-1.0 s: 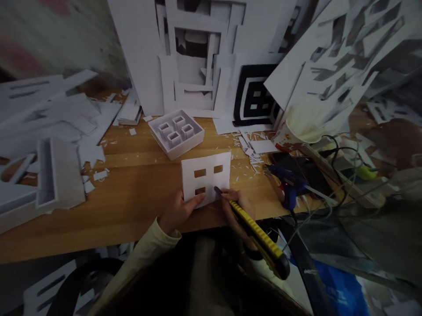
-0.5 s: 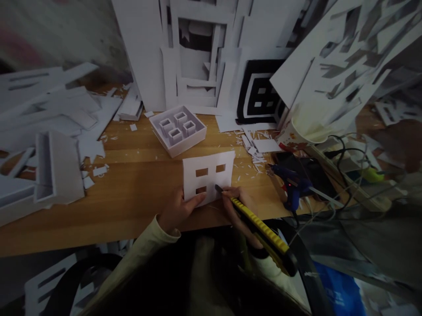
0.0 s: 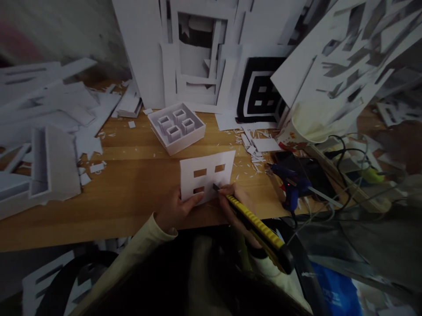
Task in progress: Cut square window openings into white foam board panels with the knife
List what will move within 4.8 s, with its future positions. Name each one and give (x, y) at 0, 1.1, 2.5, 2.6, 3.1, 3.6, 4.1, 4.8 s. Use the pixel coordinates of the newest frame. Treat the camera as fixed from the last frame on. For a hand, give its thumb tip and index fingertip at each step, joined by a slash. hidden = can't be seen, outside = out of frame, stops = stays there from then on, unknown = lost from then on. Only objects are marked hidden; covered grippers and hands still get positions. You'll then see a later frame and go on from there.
small white foam panel with square windows: (207, 177) (204, 174) (204, 175) (204, 175) (202, 172) (205, 172) (203, 160) (218, 180)
yellow and black utility knife: (257, 227) (261, 205) (259, 174) (261, 171) (260, 198) (269, 202) (336, 252) (302, 239)
left hand: (205, 194)/(204, 185) (204, 187)/(200, 183) (208, 184)/(204, 182) (208, 184)/(203, 181) (206, 180)/(198, 179) (209, 183)/(204, 181) (203, 173)/(195, 175) (209, 187)/(210, 171)
right hand: (220, 197)/(218, 197) (218, 186)/(218, 190) (218, 177)/(219, 180) (218, 177)/(220, 179) (218, 181)/(220, 184) (223, 185)/(227, 188) (298, 225)/(307, 231) (254, 197)/(258, 199)

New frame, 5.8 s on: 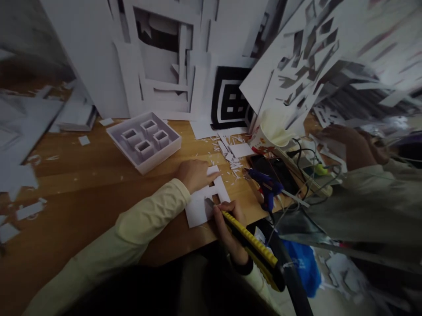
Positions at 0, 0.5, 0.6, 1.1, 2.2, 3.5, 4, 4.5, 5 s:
yellow and black utility knife: (247, 241) (244, 243) (241, 246) (240, 248) (243, 255) hidden hidden (236, 251) (236, 255)
left hand: (221, 172)/(205, 172) (223, 171)/(204, 172) (222, 171)/(204, 172) (221, 172)/(205, 172) (220, 173)/(205, 172) (221, 172)/(207, 172) (220, 172)/(207, 172) (231, 169)/(214, 165) (233, 170)/(217, 166)
right hand: (214, 208)/(217, 213) (211, 210)/(214, 213) (210, 212)/(213, 214) (210, 215)/(211, 217) (212, 222)/(212, 225) unknown

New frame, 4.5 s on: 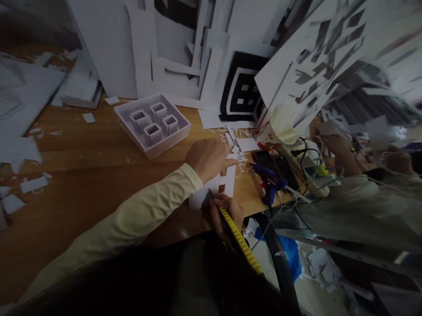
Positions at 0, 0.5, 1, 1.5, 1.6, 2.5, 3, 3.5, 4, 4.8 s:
yellow and black utility knife: (237, 239) (238, 242) (244, 241) (263, 238) (257, 238) (242, 234) (235, 240) (233, 242) (234, 247) (241, 247)
left hand: (240, 162)/(221, 157) (242, 163)/(225, 157) (240, 163)/(226, 156) (226, 162)/(211, 157) (226, 161)/(210, 157) (234, 158)/(212, 156) (234, 158)/(213, 156) (233, 160)/(215, 157) (231, 163)/(213, 160) (230, 162)/(211, 161)
right hand: (210, 202)/(213, 207) (210, 205)/(210, 209) (212, 205)/(214, 211) (233, 202)/(233, 208) (223, 201)/(225, 205) (210, 199)/(212, 202) (206, 202)/(208, 207) (206, 204)/(208, 209) (206, 209)/(207, 213) (208, 212)/(210, 215)

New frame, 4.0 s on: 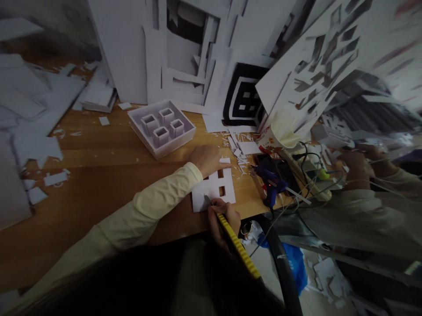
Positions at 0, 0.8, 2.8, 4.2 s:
small white foam panel with square windows: (213, 185) (212, 186) (211, 184) (217, 174)
yellow and black utility knife: (236, 243) (242, 243) (232, 231) (231, 234)
left hand: (234, 164)/(216, 162) (232, 163)/(214, 162) (227, 161)/(211, 159) (204, 179)/(195, 188)
right hand: (209, 207)/(210, 211) (211, 210)/(213, 213) (207, 202)/(211, 203) (211, 200)/(213, 201)

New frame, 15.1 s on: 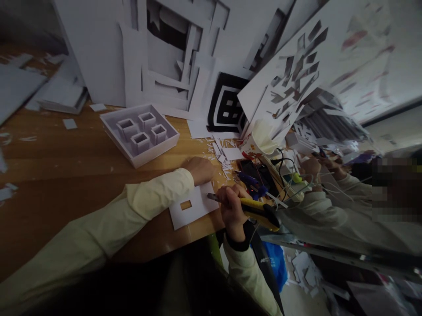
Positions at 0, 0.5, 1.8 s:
small white foam panel with square windows: (193, 200) (193, 201) (209, 111)
yellow and black utility knife: (249, 209) (300, 238) (252, 206)
right hand: (227, 187)/(232, 205) (267, 201)/(258, 219) (268, 64)/(221, 121)

